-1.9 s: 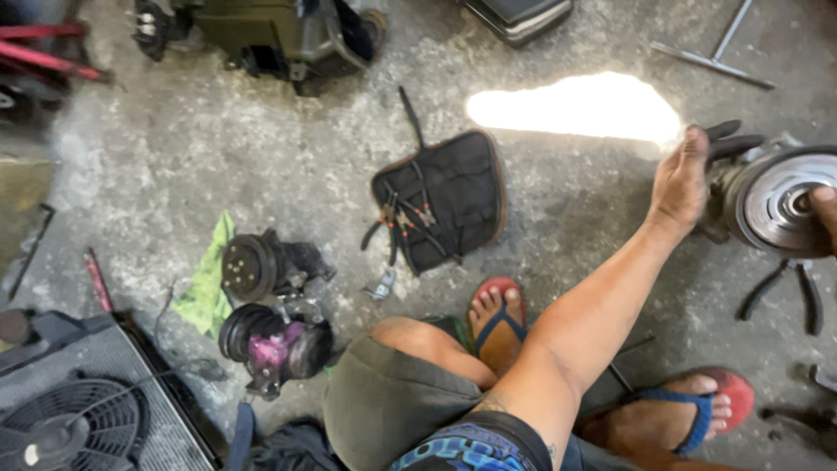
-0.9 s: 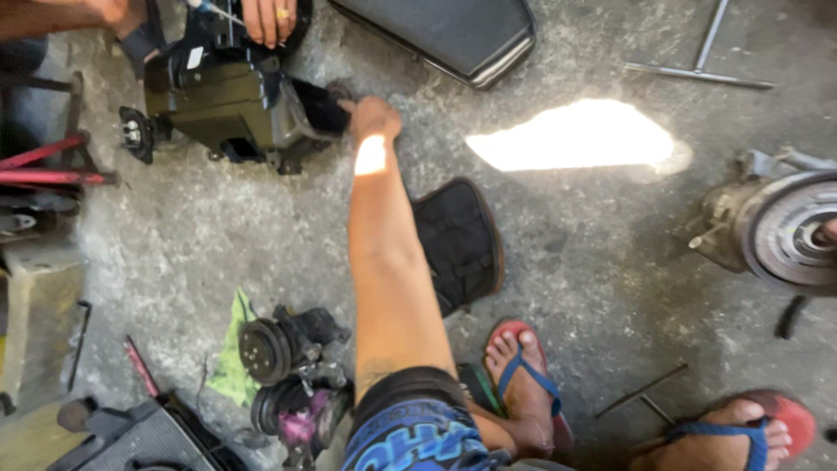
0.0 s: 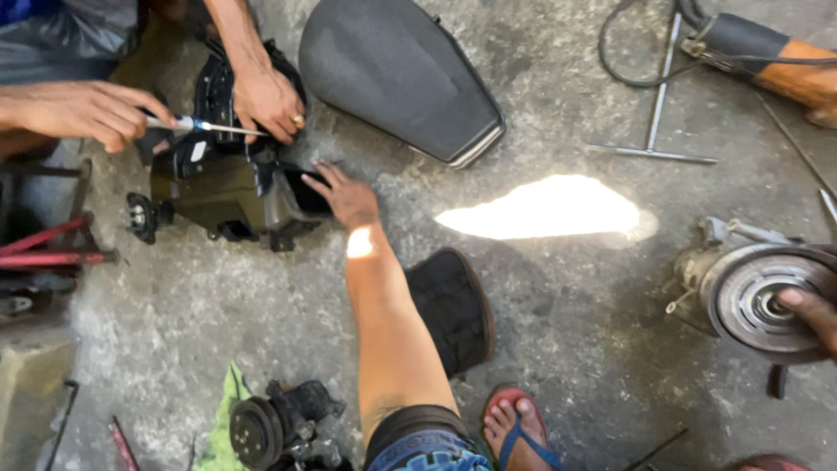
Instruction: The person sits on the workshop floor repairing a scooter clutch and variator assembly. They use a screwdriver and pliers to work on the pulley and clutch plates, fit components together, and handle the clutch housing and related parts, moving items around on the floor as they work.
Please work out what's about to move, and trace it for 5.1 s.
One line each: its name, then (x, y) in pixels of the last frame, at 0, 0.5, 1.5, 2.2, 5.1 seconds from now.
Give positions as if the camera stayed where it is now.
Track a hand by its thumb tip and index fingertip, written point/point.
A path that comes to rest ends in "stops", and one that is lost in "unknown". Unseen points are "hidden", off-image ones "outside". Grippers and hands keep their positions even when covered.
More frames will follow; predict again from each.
metal compressor with pulley: (765, 294) (760, 284) (748, 261) (786, 256) outside
round metal clutch plate: (364, 171) (397, 161) (571, 252) stops
black motorcycle seat: (396, 76) (396, 76) (406, 89) (418, 69) (496, 84)
left hand: (356, 180)/(336, 169) (402, 176)/(396, 178) (452, 116)/(435, 146) (463, 18)/(470, 62) unknown

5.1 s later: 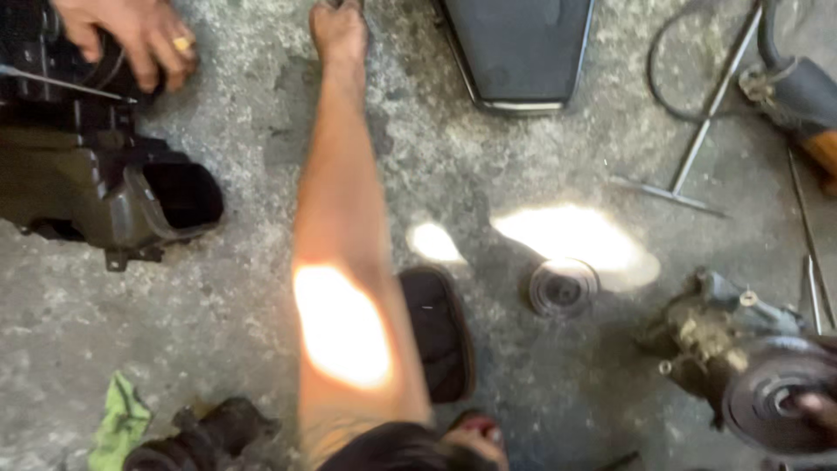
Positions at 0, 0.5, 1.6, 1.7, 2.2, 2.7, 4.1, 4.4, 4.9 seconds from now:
metal compressor with pulley: (758, 373) (757, 356) (751, 356) (756, 364) (807, 444) (813, 436) stops
round metal clutch plate: (562, 288) (562, 288) (562, 288) (562, 288) (554, 295) (560, 297) (550, 272) (607, 295) (639, 332)
long thin metal rod: outside outside outside outside hidden hidden outside (747, 414) (725, 404)
right hand: (784, 389)/(809, 347) (782, 380)/(798, 347) (748, 322)/(794, 308) (750, 329)/(809, 310) (801, 364)/(805, 349) unknown

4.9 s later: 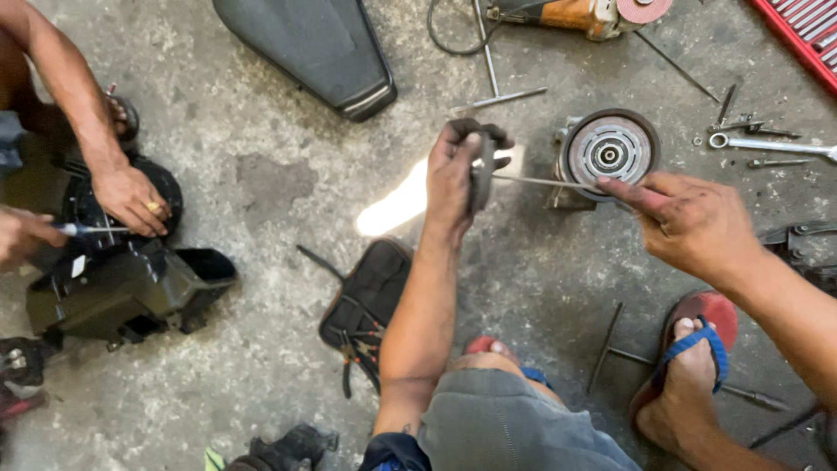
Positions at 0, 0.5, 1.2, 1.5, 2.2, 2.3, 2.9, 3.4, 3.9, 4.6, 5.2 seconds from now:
round metal clutch plate: (481, 170) (520, 189) (583, 189) (703, 208) (686, 195) (687, 194) (602, 151) (621, 148) (625, 154) stops
long thin metal rod: (575, 186) (568, 203) (625, 209) (742, 235) (741, 222) (742, 218) (697, 176) (652, 133) hidden hidden (655, 130)
left hand: (472, 135)/(482, 127) (458, 158)/(464, 146) (517, 168)/(528, 163) (644, 202)/(651, 191) (664, 211)/(675, 205) (658, 214)/(673, 204) (698, 346)/(709, 325) (648, 196)/(611, 113) (631, 210)/(650, 119) (646, 185)/(601, 128) (664, 196)/(603, 127)
right hand: (645, 213)/(604, 186) (605, 224)/(593, 207) (674, 242)/(661, 223) (811, 282)/(798, 258) (808, 259)/(798, 231) (811, 248)/(794, 218) (708, 183)/(685, 160) (741, 148)/(734, 125) (723, 167)/(719, 143) (705, 176)/(707, 141) (779, 121)/(769, 83)

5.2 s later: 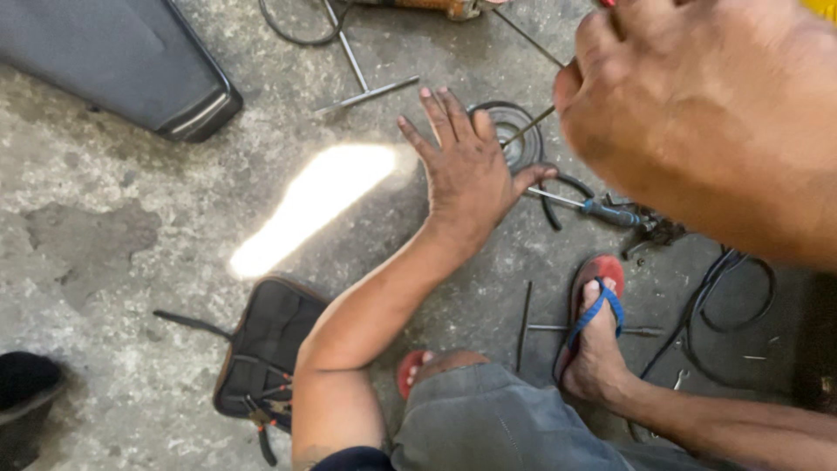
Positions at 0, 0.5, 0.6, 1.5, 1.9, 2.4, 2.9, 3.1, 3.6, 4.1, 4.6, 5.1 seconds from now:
metal compressor with pulley: (504, 144) (504, 144) (504, 144) (504, 144) (512, 166) (513, 159) (477, 148) (476, 140) (494, 121) (514, 65) (511, 79) (481, 112)
round metal clutch plate: (511, 143) (515, 149) (503, 175) (499, 162) (564, 172) (542, 174) (496, 149) (499, 143) (504, 116) (529, 38) (527, 55) (473, 122)
long thin metal rod: (534, 123) (547, 146) hidden hidden hidden (668, 132) (570, 67) (633, 68) outside outside outside (573, 51)
left hand: (546, 177)/(479, 114) (526, 199)/(501, 123) (516, 202)/(494, 123) (499, 186)/(455, 125) (500, 207)/(483, 128) (538, 198)/(482, 97) (481, 182)/(461, 92) (476, 181)/(455, 90) (522, 147)/(447, 68) (536, 84)/(499, 5) (530, 105)/(493, 13) (497, 127)/(461, 50)
right hand: (644, 108)/(629, 69) (605, 164)/(576, 127) (541, 161)/(531, 119) (488, 98)/(499, 78) (511, 165)/(495, 125) (526, 151)/(505, 136) (529, 176)/(476, 117) (521, 178)/(482, 101) (541, 151)/(496, 66) (579, 54)/outside (583, 74)/outside (538, 144)/(492, 48)

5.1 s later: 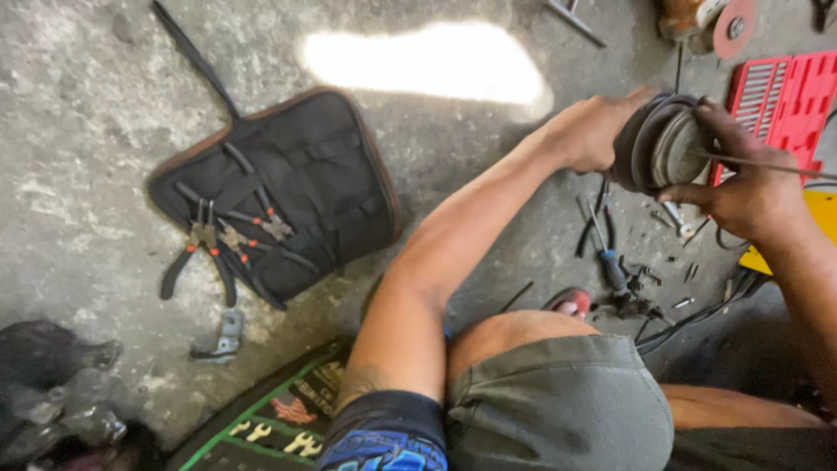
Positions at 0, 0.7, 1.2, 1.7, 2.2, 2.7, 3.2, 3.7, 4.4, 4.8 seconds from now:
metal compressor with pulley: (638, 144) (633, 154) (632, 155) (638, 158) (640, 163) stops
round metal clutch plate: (680, 152) (673, 172) (673, 168) (700, 174) (720, 209) (704, 233) (690, 240) (682, 239) (678, 233) (638, 240)
long thin metal rod: (765, 165) (787, 218) (789, 217) (815, 187) outside (774, 248) (754, 250) hidden hidden (705, 240)
left hand: (624, 163)/(659, 83) (631, 180)/(659, 93) (614, 185)/(649, 104) (614, 189)/(639, 105) (600, 198)/(627, 108) (590, 201)/(618, 111) (588, 200)/(642, 147) (594, 233)/(625, 190) (605, 230)/(630, 183) (621, 259)/(646, 218)
right hand: (660, 203)/(703, 107) (677, 216)/(681, 141) (638, 215)/(706, 134) (675, 213)/(726, 143) (762, 238)/(711, 186) (760, 260)/(695, 203) (751, 268)/(683, 211) (755, 262)/(676, 205) (751, 255)/(665, 204) (686, 274)/(616, 215)

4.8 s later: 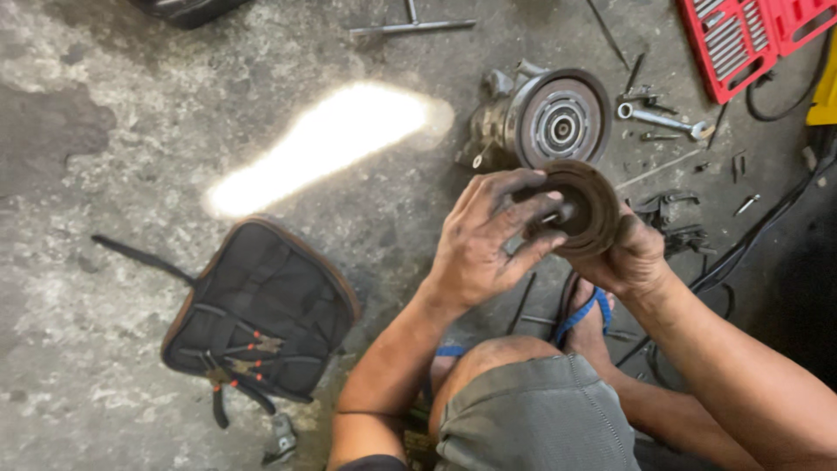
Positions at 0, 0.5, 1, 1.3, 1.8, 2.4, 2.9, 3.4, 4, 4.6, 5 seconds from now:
round metal clutch plate: (573, 209) (541, 213) (494, 201) (436, 209) (461, 207) (498, 198) (488, 204) (483, 213) (478, 218) (479, 219) (485, 205)
long thin metal rod: (658, 169) (638, 189) (618, 203) (606, 195) (610, 265) (680, 250) (673, 259) (671, 285) (665, 292) (657, 307) (526, 323)
left hand: (557, 242)/(551, 196) (521, 232)/(528, 217) (484, 216)/(478, 185) (432, 223)/(430, 203) (428, 226)/(429, 213) (405, 223)/(402, 209) (457, 248)/(445, 238) (470, 253)/(475, 228) (470, 242)/(464, 219) (463, 234)/(458, 216) (468, 235)/(457, 225)
right hand: (642, 223)/(560, 177) (609, 224)/(531, 189) (562, 212)/(559, 190) (555, 188)/(542, 173) (490, 188)/(472, 167) (551, 164)/(496, 151) (541, 170)/(487, 163) (526, 184)/(480, 179) (520, 194)/(487, 179) (513, 198)/(492, 186) (496, 210)/(497, 186)

